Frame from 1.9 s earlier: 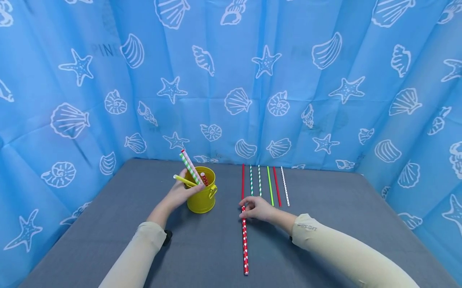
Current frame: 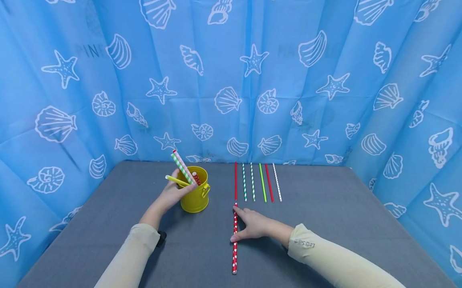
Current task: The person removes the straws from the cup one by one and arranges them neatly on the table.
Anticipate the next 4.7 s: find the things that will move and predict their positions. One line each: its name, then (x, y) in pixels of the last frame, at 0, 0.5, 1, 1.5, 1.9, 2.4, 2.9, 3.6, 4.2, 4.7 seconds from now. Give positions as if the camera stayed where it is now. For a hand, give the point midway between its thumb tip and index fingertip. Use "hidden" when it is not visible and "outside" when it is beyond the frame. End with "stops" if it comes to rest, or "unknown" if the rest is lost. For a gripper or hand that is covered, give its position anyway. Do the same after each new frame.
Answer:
thick red straw with small white pattern: (196, 179) (196, 179) (196, 179) (196, 179) (196, 179) (197, 178) (205, 173) (220, 161) (247, 182) (249, 206)
right hand: (237, 224) (237, 223) (232, 199) (209, 177) (199, 175) (200, 173) (208, 164) (231, 143) (250, 149) (251, 174)

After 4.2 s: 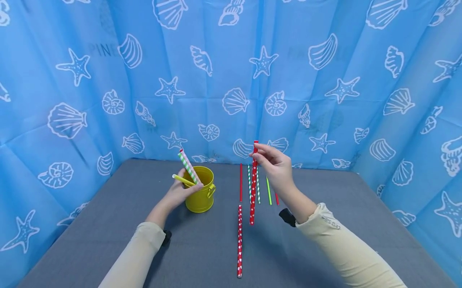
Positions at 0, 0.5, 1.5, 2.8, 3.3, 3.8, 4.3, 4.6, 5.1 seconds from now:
thick red straw with small white pattern: (254, 183) (255, 208) (254, 238) (254, 241) stops
right hand: (258, 151) (258, 176) (254, 207) (256, 229) (255, 229) (256, 211) (234, 183) (211, 178) (185, 180)

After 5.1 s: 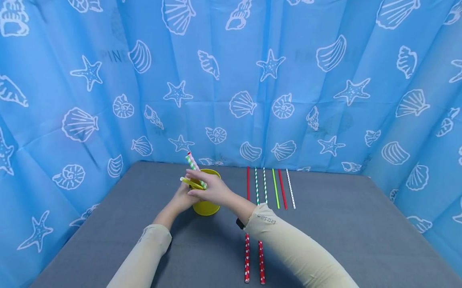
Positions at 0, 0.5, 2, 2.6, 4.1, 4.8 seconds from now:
thick yellow straw: (193, 184) (202, 184) (269, 204) (277, 218) (273, 248) (271, 247)
right hand: (192, 182) (198, 186) (270, 165) (274, 191) (268, 222) (271, 230)

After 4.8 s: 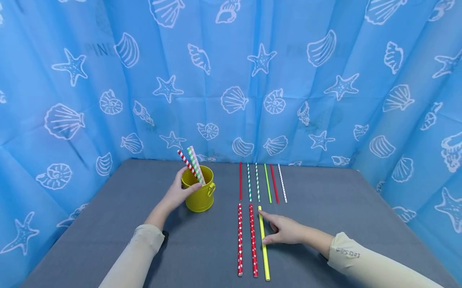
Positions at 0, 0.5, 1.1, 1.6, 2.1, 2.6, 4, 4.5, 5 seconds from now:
thick pale pink straw: (199, 166) (199, 166) (199, 166) (199, 166) (199, 166) (199, 166) (202, 165) (208, 164) (216, 161)
right hand: (263, 225) (264, 227) (264, 225) (264, 205) (243, 178) (224, 165) (202, 164) (209, 161) (218, 153)

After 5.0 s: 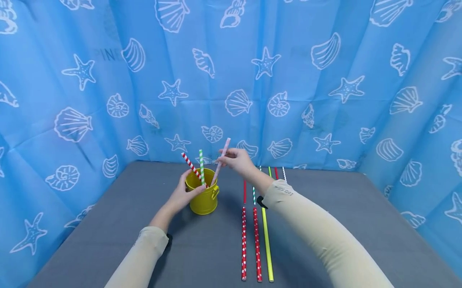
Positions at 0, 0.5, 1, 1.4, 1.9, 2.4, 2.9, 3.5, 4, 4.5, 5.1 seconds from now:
thick pale pink straw: (220, 163) (229, 157) (246, 161) (262, 173) (274, 194) (281, 219) (281, 238) (280, 247) stops
right hand: (222, 155) (234, 144) (253, 142) (267, 148) (275, 171) (280, 194) (279, 213) (275, 224) (275, 229) stops

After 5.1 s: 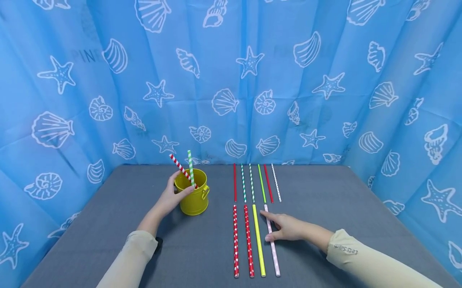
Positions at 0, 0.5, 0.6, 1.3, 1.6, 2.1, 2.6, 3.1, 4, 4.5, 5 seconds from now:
thick green and white striped straw: (191, 169) (191, 169) (191, 169) (191, 169) (191, 169) (192, 167) (192, 167) (203, 164) (238, 155) (259, 170) (270, 184)
right hand: (266, 226) (266, 210) (264, 204) (231, 173) (217, 163) (197, 161) (194, 161) (206, 155) (248, 136) (268, 144) (269, 159)

